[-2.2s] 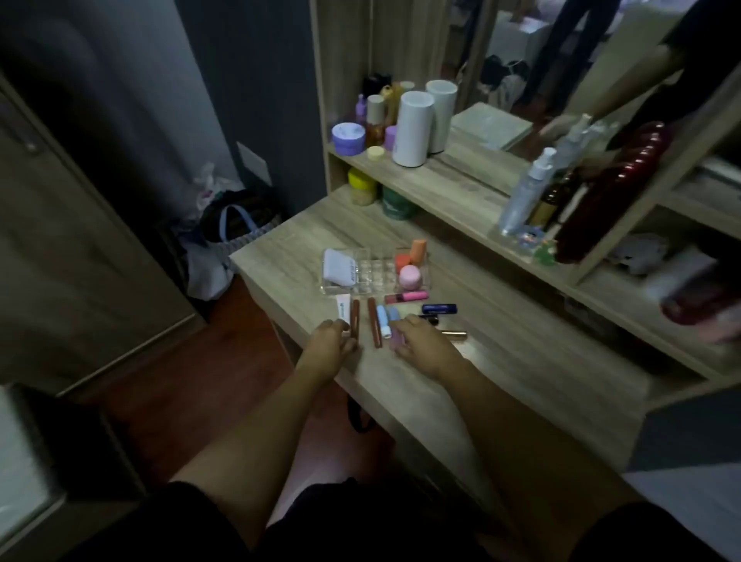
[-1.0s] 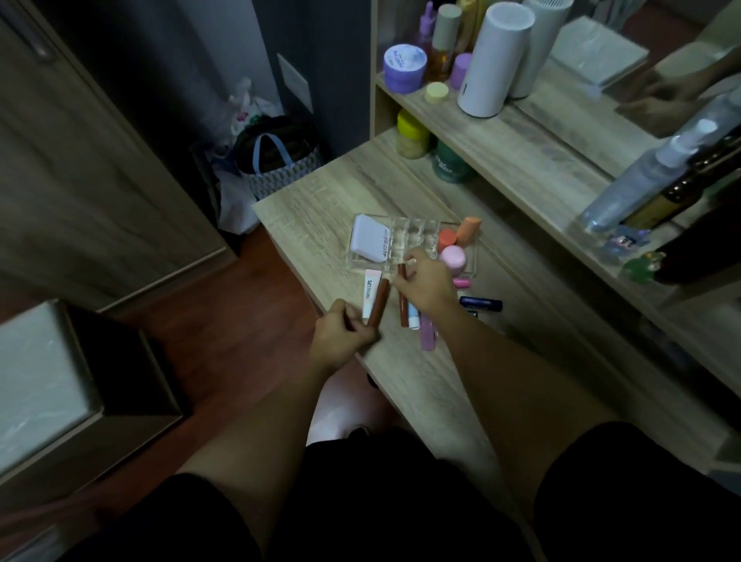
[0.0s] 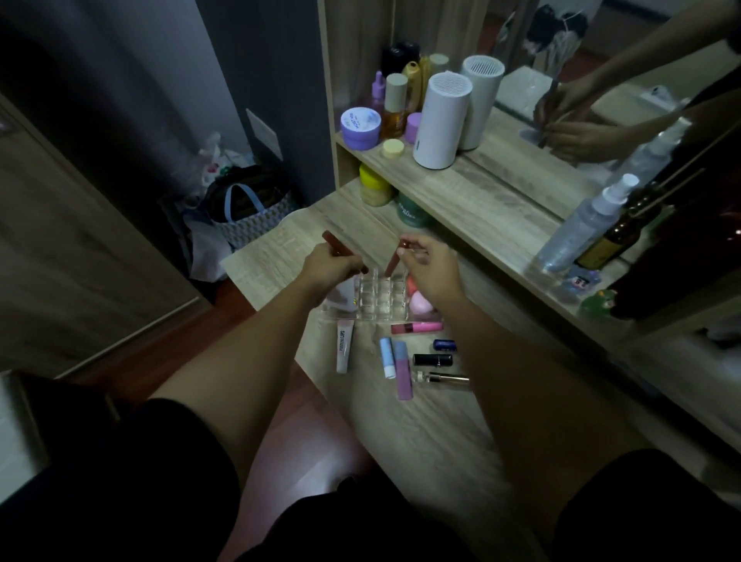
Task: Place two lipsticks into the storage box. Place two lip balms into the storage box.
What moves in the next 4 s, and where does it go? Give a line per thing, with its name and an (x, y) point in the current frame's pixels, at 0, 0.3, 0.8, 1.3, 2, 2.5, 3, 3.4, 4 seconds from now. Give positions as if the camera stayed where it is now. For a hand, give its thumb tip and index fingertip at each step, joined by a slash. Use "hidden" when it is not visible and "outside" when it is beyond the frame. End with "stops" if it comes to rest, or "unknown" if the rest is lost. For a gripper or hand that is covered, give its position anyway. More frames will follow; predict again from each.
brown lipstick tube: (343, 250) (358, 251) (367, 257) (366, 258) (368, 264) stops
left hand: (359, 263)/(359, 262) (370, 256)/(367, 264) (372, 266)/(369, 258) (370, 266)/(367, 258) (369, 270)/(365, 253) (349, 331)/(339, 334) (363, 347)/(349, 337) (401, 374)/(397, 360) (408, 367)/(388, 353)
right hand: (404, 253)/(403, 237) (398, 253)/(397, 238) (393, 266)/(389, 252) (390, 266)/(383, 253) (395, 267)/(395, 247) (398, 338)/(403, 337) (413, 334)/(410, 329) (429, 331)/(415, 318) (426, 334)/(416, 326)

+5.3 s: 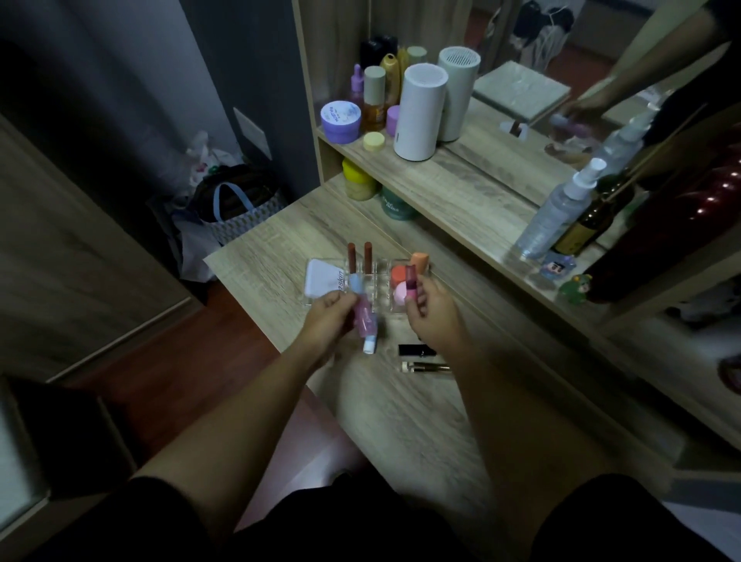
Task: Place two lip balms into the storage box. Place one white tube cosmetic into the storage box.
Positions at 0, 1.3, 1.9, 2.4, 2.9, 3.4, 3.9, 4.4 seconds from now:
purple lip gloss with blue cap: (362, 306) (344, 266) (352, 275) stops
pink lip gloss tube: (411, 285) (389, 257) (385, 263) stops
slim gold cosmetic tube: (426, 367) (426, 367) (426, 367) (426, 367) (426, 367) (426, 367) (426, 367) (416, 380)
left hand: (355, 299)/(357, 305) (347, 271)/(346, 261) (353, 281)/(346, 273) (354, 275)/(346, 269) (353, 276)/(343, 264) (354, 283)/(343, 274) (412, 383)/(404, 366) (377, 381)/(381, 368)
right hand: (405, 296)/(407, 283) (399, 256)/(393, 240) (390, 266)/(388, 250) (387, 268)/(385, 252) (391, 272)/(390, 255) (410, 289)/(408, 275) (430, 325)/(423, 320) (398, 327)/(395, 321)

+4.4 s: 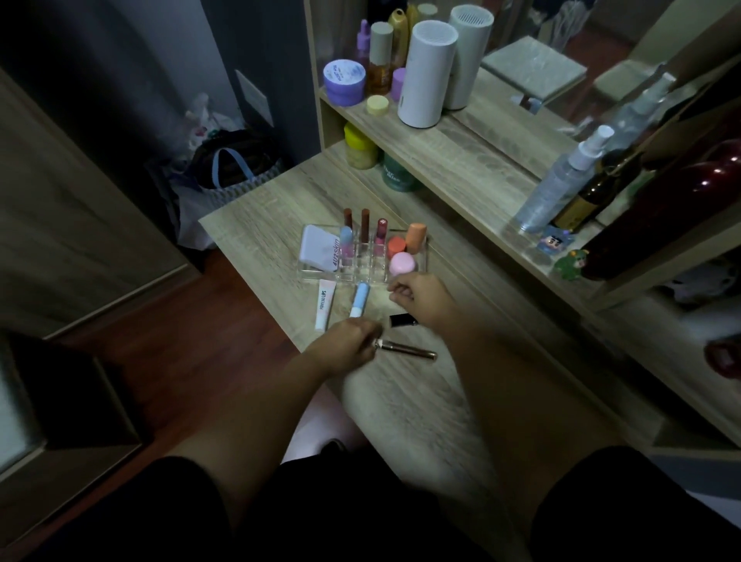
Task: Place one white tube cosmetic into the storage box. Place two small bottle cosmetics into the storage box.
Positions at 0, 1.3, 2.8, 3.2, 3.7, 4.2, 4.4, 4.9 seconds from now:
slim gold cosmetic tube: (405, 349) (334, 321) (365, 244) stops
white squeeze tube: (324, 304) (352, 264) (378, 251) (379, 253) (380, 248) stops
dark blue lip balm: (420, 304) (420, 304) (420, 304) (420, 304) (420, 304) (420, 304) (426, 305) (418, 284)
left hand: (367, 348)/(372, 336) (308, 298)/(320, 290) (363, 228)/(363, 222) (363, 229)/(364, 221) (365, 230)/(365, 218) (363, 302)/(356, 297) (363, 311)/(352, 299) (360, 315)/(357, 298)
right hand: (391, 296)/(388, 290) (349, 266)/(353, 257) (388, 248)/(385, 235) (391, 250)/(386, 238) (389, 251)/(390, 236) (432, 288)/(424, 279) (435, 309)/(426, 291) (419, 290)/(415, 274)

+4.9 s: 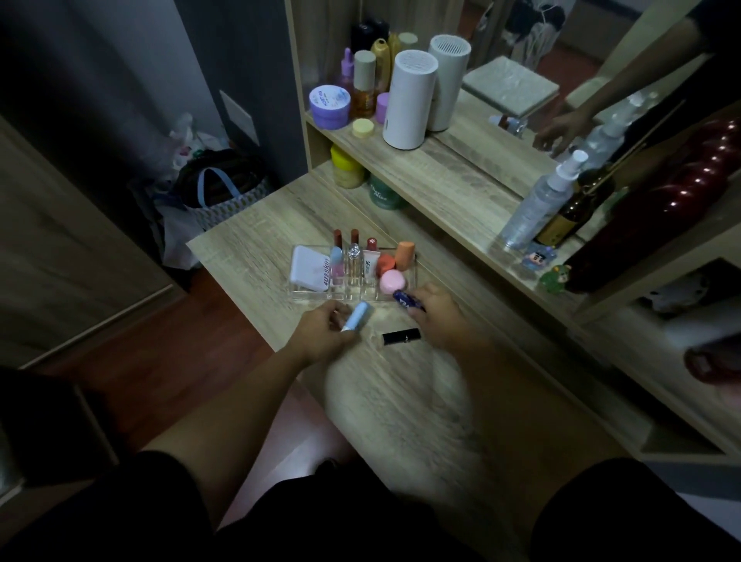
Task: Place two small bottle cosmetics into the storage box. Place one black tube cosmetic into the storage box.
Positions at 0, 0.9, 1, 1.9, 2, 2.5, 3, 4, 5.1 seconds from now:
light blue lip balm: (355, 317) (326, 277) (330, 277) (334, 278) stops
dark blue lip balm: (409, 301) (360, 279) (358, 277) (352, 279) stops
black lipstick tube: (402, 336) (402, 336) (402, 336) (402, 336) (402, 336) (402, 336) (385, 300) (371, 281) (371, 284)
left hand: (353, 334)/(349, 318) (332, 285)/(330, 284) (335, 284)/(330, 281) (337, 281)/(330, 277) (339, 281)/(332, 277) (338, 312)/(332, 303) (356, 349)/(352, 316) (356, 350)/(351, 316) (307, 289)/(285, 271)
right hand: (410, 307)/(405, 291) (356, 292)/(357, 275) (356, 290)/(357, 273) (355, 290)/(357, 279) (355, 292)/(357, 279) (392, 341)/(385, 316) (381, 312)/(388, 294) (373, 293)/(375, 279) (369, 312)/(411, 275)

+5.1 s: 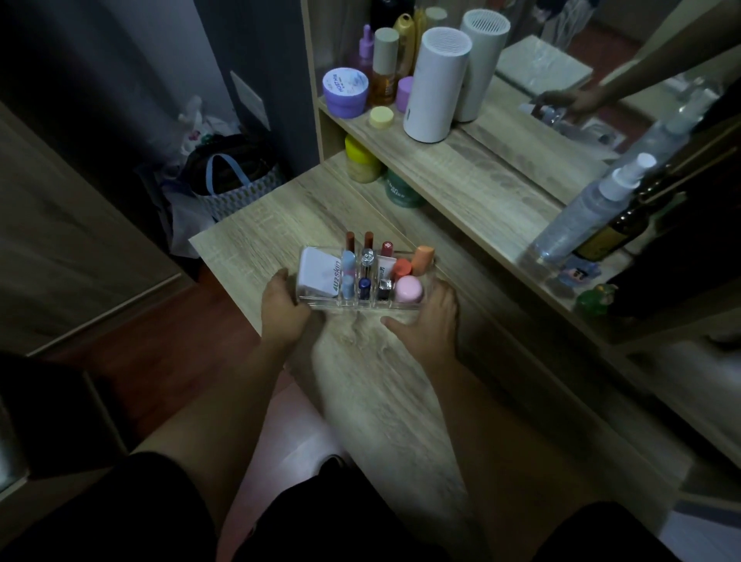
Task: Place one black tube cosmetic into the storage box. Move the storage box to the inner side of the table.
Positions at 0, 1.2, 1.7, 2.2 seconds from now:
brown lipstick tube: (350, 241) (427, 275) (537, 347) (551, 357)
brown lipstick tube: (369, 240) (447, 282) (555, 360) (569, 371)
purple lip gloss with blue cap: (348, 262) (416, 294) (518, 360) (530, 370)
pink lip gloss tube: (387, 249) (461, 298) (563, 380) (576, 390)
slim gold cosmetic tube: (367, 263) (435, 304) (532, 374) (546, 384)
white squeeze tube: (384, 270) (448, 316) (537, 392) (551, 402)
light blue lip balm: (347, 286) (404, 317) (494, 377) (507, 383)
dark blue lip balm: (365, 289) (419, 326) (507, 391) (519, 399)
black lipstick tube: (384, 291) (437, 335) (518, 406) (530, 414)
clear plastic storage box: (365, 279) (426, 319) (517, 386) (530, 394)
left hand: (315, 296)/(292, 274) (370, 320)/(379, 284) (478, 370)/(480, 332) (477, 377)/(489, 337)
right hand: (382, 321)/(428, 281) (442, 365)/(488, 336) (515, 430)/(558, 426) (528, 442)/(572, 440)

